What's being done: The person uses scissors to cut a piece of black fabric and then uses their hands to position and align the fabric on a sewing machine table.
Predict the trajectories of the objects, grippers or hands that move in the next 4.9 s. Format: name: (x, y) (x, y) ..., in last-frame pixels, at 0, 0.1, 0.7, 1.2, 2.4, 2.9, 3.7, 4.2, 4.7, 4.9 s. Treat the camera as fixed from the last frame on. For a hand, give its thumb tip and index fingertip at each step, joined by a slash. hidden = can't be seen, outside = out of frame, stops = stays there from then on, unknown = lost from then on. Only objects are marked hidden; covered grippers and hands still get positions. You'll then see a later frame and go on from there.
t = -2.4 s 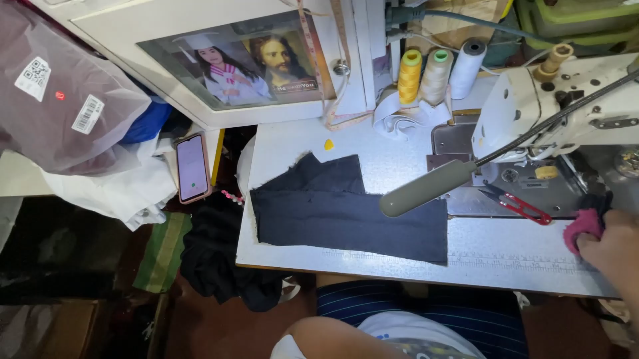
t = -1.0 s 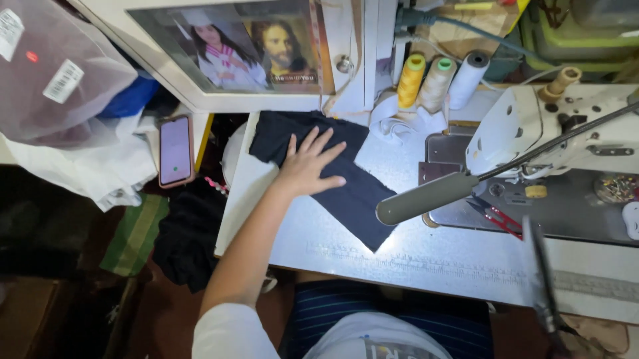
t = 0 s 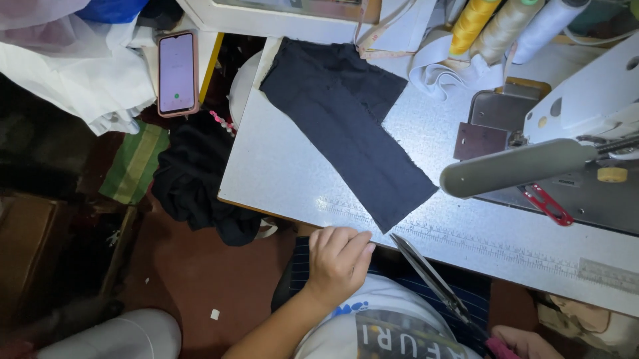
black fabric piece: (344, 130) (344, 130) (344, 130) (344, 130) (339, 139) stops
large scissors with pink-wrapped handle: (454, 304) (452, 305) (443, 307) (436, 306) (436, 311) (432, 307) (431, 305) (427, 300) (422, 296) (422, 297)
left hand: (368, 244)/(370, 240) (373, 239)/(374, 240) (362, 245)/(367, 249) (367, 251)/(368, 259) (374, 251)/(373, 261) stops
right hand: (481, 358)/(494, 357) (479, 358)/(491, 358) outside/(470, 358) outside outside/(460, 358) outside/(454, 358) outside (441, 358)/(449, 357) (436, 348)/(435, 351) (434, 346)/(435, 351)

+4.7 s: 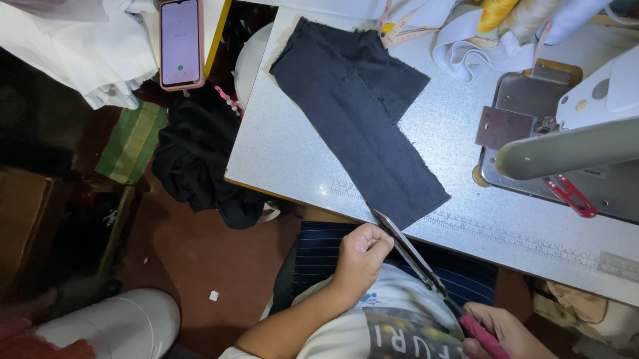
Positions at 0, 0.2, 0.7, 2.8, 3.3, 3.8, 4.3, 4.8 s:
black fabric piece: (357, 119) (357, 120) (357, 119) (367, 109) (367, 109) (353, 111) (343, 112) (344, 107)
large scissors with pink-wrapped handle: (436, 283) (436, 284) (438, 284) hidden hidden (500, 293) (469, 279) (469, 273)
left hand: (390, 239)/(386, 250) (390, 239)/(386, 250) (391, 240)/(387, 251) outside (614, 250)/(612, 250) (403, 207)/(415, 188) (379, 170)/(386, 165) (361, 158)/(371, 137)

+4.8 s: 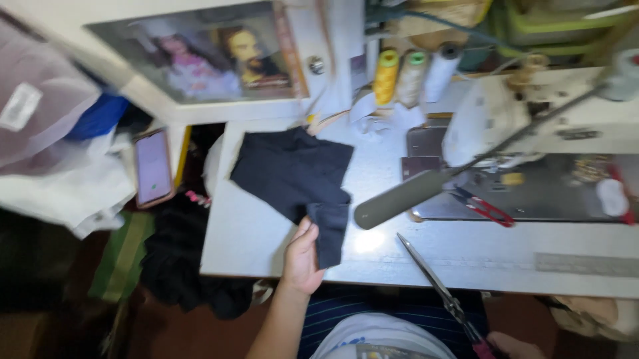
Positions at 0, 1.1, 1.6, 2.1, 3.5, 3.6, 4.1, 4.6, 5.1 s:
black fabric piece: (298, 185) (311, 183) (311, 181) (316, 195) (370, 239) (368, 244) (375, 245) stops
large scissors with pink-wrapped handle: (452, 304) outside outside outside stops
left hand: (318, 225)/(323, 205) (367, 234)/(365, 210) (374, 233)/(371, 209) (314, 223)/(309, 199) (368, 230)/(369, 214) (383, 224)/(377, 195) (387, 197)/(388, 195) (358, 157)/(358, 156) (432, 222)/(432, 224)
right hand: outside/(475, 349) outside outside (622, 265)/(628, 254) (497, 254)/(504, 243) (482, 243)/(489, 231) (429, 265)/(426, 240) stops

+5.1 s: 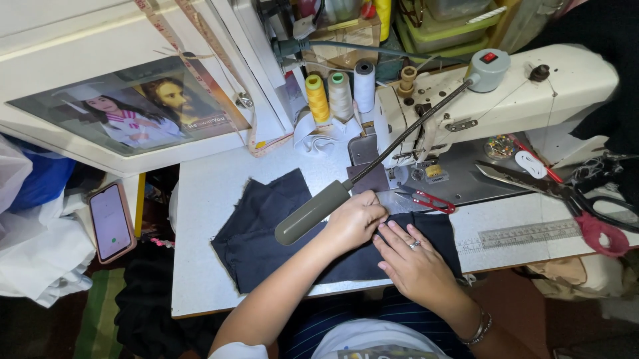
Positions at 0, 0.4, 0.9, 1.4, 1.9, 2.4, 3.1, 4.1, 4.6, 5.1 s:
black fabric piece: (324, 247) (324, 247) (324, 247) (324, 247) (324, 247) (324, 247) (324, 247) (315, 249) stops
small red thread snips: (429, 200) (429, 200) (429, 200) (429, 200) (429, 200) (429, 200) (429, 200) (437, 195) (441, 193) (378, 214)
left hand: (381, 218)/(380, 220) (356, 187)/(367, 204) (370, 227)/(364, 221) (375, 218)/(367, 227) (355, 195)/(369, 201) (329, 175)/(327, 188) (355, 212)/(353, 213) (340, 201)/(342, 206) stops
right hand: (380, 263)/(375, 240) (381, 262)/(374, 239) (381, 262)/(374, 239) (379, 265)/(372, 243) (378, 265)/(369, 242) (378, 265)/(368, 242) (378, 265)/(368, 242) (432, 199)/(424, 187) (443, 199)/(447, 191) (368, 219)/(375, 210)

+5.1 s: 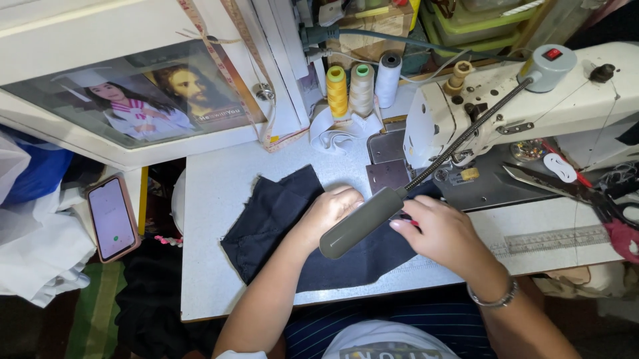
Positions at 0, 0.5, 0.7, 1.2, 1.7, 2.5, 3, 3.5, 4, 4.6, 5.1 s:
small red thread snips: (407, 219) (420, 228) (424, 232) (436, 239) (438, 242) (386, 224) (412, 226) (415, 224) (414, 227) (413, 226) (406, 230)
left hand: (364, 203)/(362, 208) (366, 204)/(363, 210) (359, 198)/(357, 203) (350, 189)/(349, 197) (323, 170)/(326, 182) (321, 172)/(326, 185) (367, 220)/(369, 210) (359, 223)/(360, 228) (355, 220)/(358, 226) (328, 190)/(329, 195) (317, 173)/(317, 181)
right hand: (397, 225)/(402, 215) (393, 212)/(395, 218) (396, 213)/(398, 218) (426, 247)/(434, 235) (429, 251)/(436, 239) (375, 226)/(384, 221) (395, 228)/(406, 218) (404, 230)/(415, 221) (402, 231)/(413, 222) (401, 231)/(412, 223) (394, 236)/(405, 223)

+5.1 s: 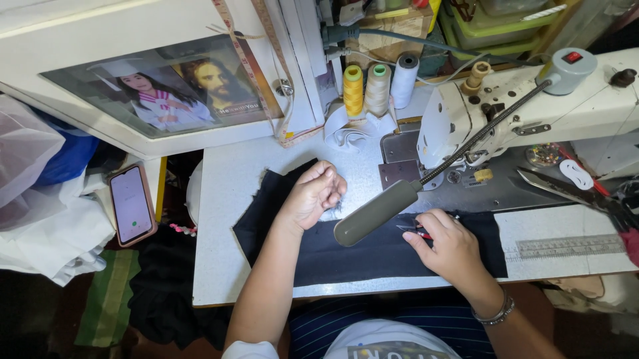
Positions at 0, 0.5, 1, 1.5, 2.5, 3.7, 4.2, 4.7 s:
black fabric piece: (354, 251) (354, 251) (354, 251) (354, 251) (354, 251) (354, 251) (341, 248) (336, 246)
small red thread snips: (419, 230) (392, 222) (394, 210) (407, 226) (407, 228) (358, 208) (355, 206) hidden
left hand: (333, 170)/(332, 178) (343, 175)/(342, 181) (350, 186)/(352, 190) (366, 213)/(368, 215) (342, 201)/(342, 200) (328, 178)/(327, 179) (309, 239)/(313, 221) (280, 214)/(281, 213)
right hand: (406, 236)/(418, 224) (379, 216)/(395, 230) (388, 218)/(396, 222) (395, 230)/(401, 227) (393, 232)/(401, 224) (355, 214)/(369, 218) (350, 217)/(363, 217) (352, 211)/(359, 212)

